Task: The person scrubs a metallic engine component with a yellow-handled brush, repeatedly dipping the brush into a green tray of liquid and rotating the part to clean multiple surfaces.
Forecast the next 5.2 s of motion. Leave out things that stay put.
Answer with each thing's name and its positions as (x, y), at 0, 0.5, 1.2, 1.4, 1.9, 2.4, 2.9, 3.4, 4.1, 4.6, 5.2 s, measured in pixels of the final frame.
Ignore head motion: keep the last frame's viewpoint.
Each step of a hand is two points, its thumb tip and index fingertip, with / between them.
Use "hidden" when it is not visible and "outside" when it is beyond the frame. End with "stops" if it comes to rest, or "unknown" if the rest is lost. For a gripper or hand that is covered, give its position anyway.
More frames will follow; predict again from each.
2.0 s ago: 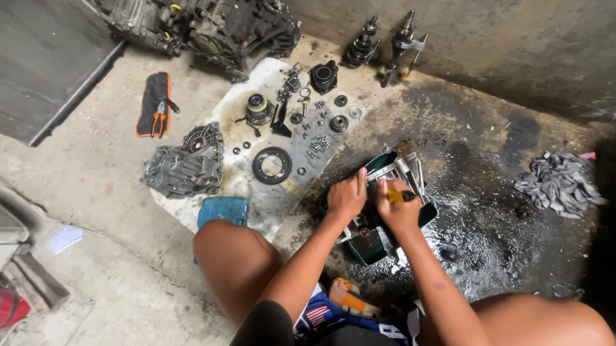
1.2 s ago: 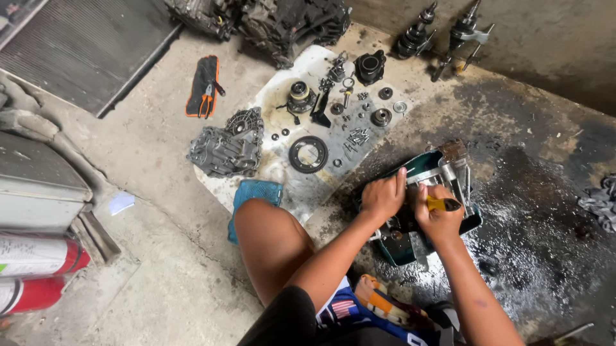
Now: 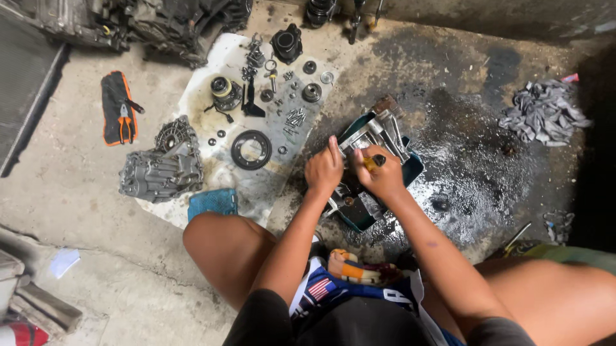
silver metal engine housing: (361, 168) (352, 165) (338, 162) (337, 159) (351, 163) (351, 158) (369, 159) (369, 163) (381, 162) (386, 160) (399, 162)
yellow-handled brush: (369, 163) (441, 181) (399, 183) (383, 185) (371, 192) (381, 194) (435, 163) (406, 176) (426, 165) (418, 181) (434, 176)
left hand: (334, 139)/(336, 156) (323, 142)/(321, 156) (318, 148)/(306, 163) (317, 144)/(302, 161) (336, 150)/(324, 162) (341, 136)/(329, 147) (368, 129)/(348, 141) (370, 134)/(350, 150) (392, 136)/(375, 151) (394, 132)/(377, 146) (410, 137)/(392, 151)
right hand: (358, 153)/(362, 159) (429, 169)/(424, 175) (391, 175)/(392, 178) (378, 178)/(380, 179) (364, 205)/(365, 200) (377, 191)/(372, 189) (446, 160)/(440, 159) (390, 169)/(393, 164) (403, 155)/(408, 170) (405, 158)/(410, 171) (418, 161)/(418, 179)

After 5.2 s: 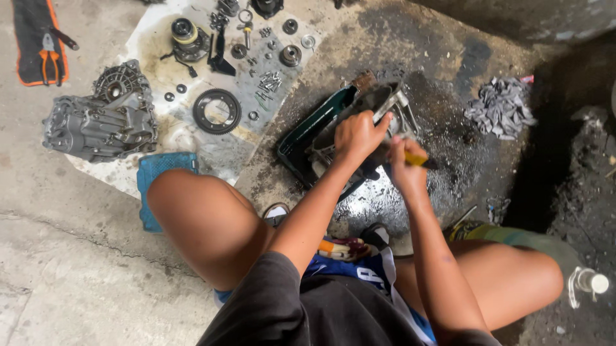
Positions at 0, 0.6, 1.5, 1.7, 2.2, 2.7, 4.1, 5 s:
silver metal engine housing: (375, 139) (360, 133) (346, 130) (349, 133) (342, 135) (340, 132) (355, 135) (349, 135)
yellow-handled brush: (409, 157) (398, 128) (376, 137) (380, 121) (372, 124) (357, 146) (394, 120) (393, 119)
left hand: (391, 115)/(369, 128) (367, 101)/(349, 116) (342, 100)/(328, 119) (347, 102)/(333, 121) (339, 103)/(324, 118) (338, 103)/(325, 117) (354, 110)/(338, 126) (348, 104)/(333, 120)
right hand: (396, 140)/(394, 158) (379, 117)/(382, 120) (372, 111)/(364, 136) (378, 99)/(367, 122) (368, 104)/(362, 127) (359, 115)/(354, 135) (395, 99)/(385, 122) (385, 102)/(375, 120)

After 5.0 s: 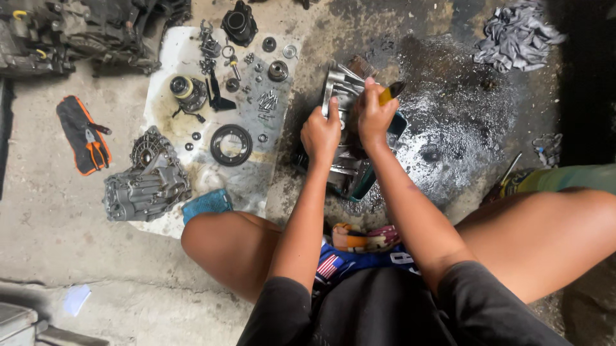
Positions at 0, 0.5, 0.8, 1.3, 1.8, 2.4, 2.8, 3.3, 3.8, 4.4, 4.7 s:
silver metal engine housing: (347, 128) (327, 127) (323, 132) (319, 135) (314, 135) (314, 135) (313, 136) (310, 140) (331, 133) stops
yellow-handled brush: (383, 97) (328, 180) (395, 160) (386, 138) (376, 128) (381, 145) (382, 144) (371, 156) (389, 117) (400, 141) (377, 118)
left hand: (335, 99)/(328, 119) (310, 105)/(305, 123) (308, 110)/(299, 128) (304, 117)/(298, 130) (293, 120)/(288, 129) (295, 116)/(288, 127) (296, 121)/(290, 133) (285, 133)/(284, 143) (330, 124)/(302, 120) (334, 125)/(302, 121) (334, 127)/(298, 124)
right hand: (369, 84)/(366, 105) (312, 161)/(326, 172) (389, 141)/(373, 153) (379, 119)/(377, 135) (368, 109)/(369, 129) (365, 133)/(368, 157) (366, 135)/(368, 154) (354, 147)/(358, 163) (385, 98)/(379, 122) (404, 124)/(387, 142) (371, 106)/(376, 119)

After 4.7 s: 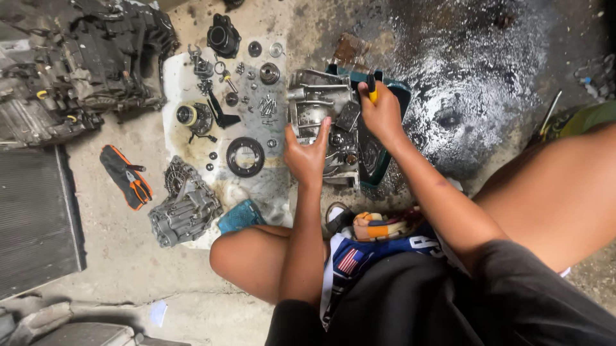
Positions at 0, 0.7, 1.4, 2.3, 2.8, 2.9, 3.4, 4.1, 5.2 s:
silver metal engine housing: (324, 127) (326, 122) (324, 125) (333, 120) (337, 117) (339, 115) (338, 110) (345, 105) (354, 104)
yellow-handled brush: (372, 97) (373, 87) (366, 137) (397, 124) (387, 129) (385, 128) (392, 117) (386, 128) (392, 118)
left hand: (326, 121)/(291, 126) (347, 124)/(290, 116) (343, 128)/(288, 123) (349, 111)/(297, 111) (355, 106)/(303, 110) (354, 103)/(304, 109) (353, 96)/(303, 103) (365, 92)/(314, 96) (375, 91)/(324, 90)
right hand: (362, 87)/(373, 98) (358, 78)/(364, 86) (355, 130)/(362, 131) (400, 126)/(396, 127) (373, 127)/(380, 129) (371, 123)/(378, 125) (377, 115)/(385, 113) (391, 130)/(375, 118) (408, 124)/(386, 117)

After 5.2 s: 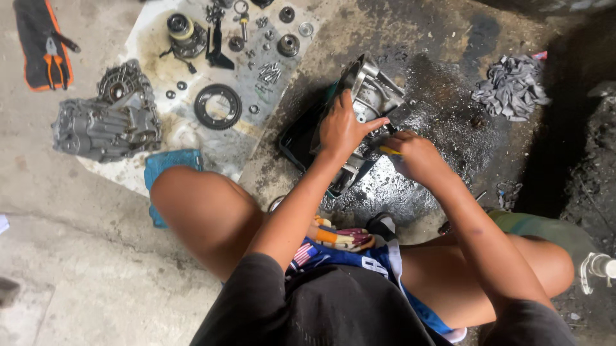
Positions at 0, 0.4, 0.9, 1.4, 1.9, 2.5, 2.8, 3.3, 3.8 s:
yellow-handled brush: (388, 149) (401, 139) (397, 139) (405, 142) (392, 157) (393, 159) (397, 152) (395, 148) (394, 146)
right hand: (397, 161)/(384, 146) (407, 149)/(396, 131) (395, 143)/(397, 133) (403, 150)/(400, 139) (394, 158)/(393, 154) (400, 162)/(395, 158) (396, 155)/(394, 147) (389, 149)/(391, 146) (386, 150)/(389, 141)

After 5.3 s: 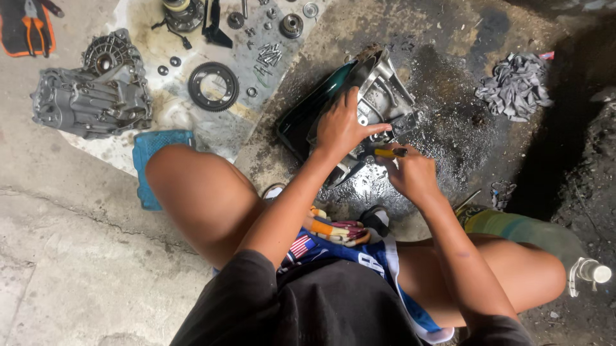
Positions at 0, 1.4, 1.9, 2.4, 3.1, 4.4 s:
silver metal engine housing: (366, 117) (359, 113) (362, 115) (361, 114) (359, 112) (347, 113)
yellow-handled brush: (383, 153) (393, 138) (393, 146) (390, 151) (409, 162) (386, 155)
left hand: (389, 128)/(351, 87) (383, 122)/(344, 84) (385, 126)/(347, 86) (385, 127)/(345, 86) (376, 122)/(335, 85) (363, 116)/(319, 86)
right hand: (386, 160)/(384, 151) (390, 146)/(390, 136) (389, 153)/(388, 142) (391, 161)/(388, 156) (405, 158)/(408, 158) (378, 148)/(374, 146)

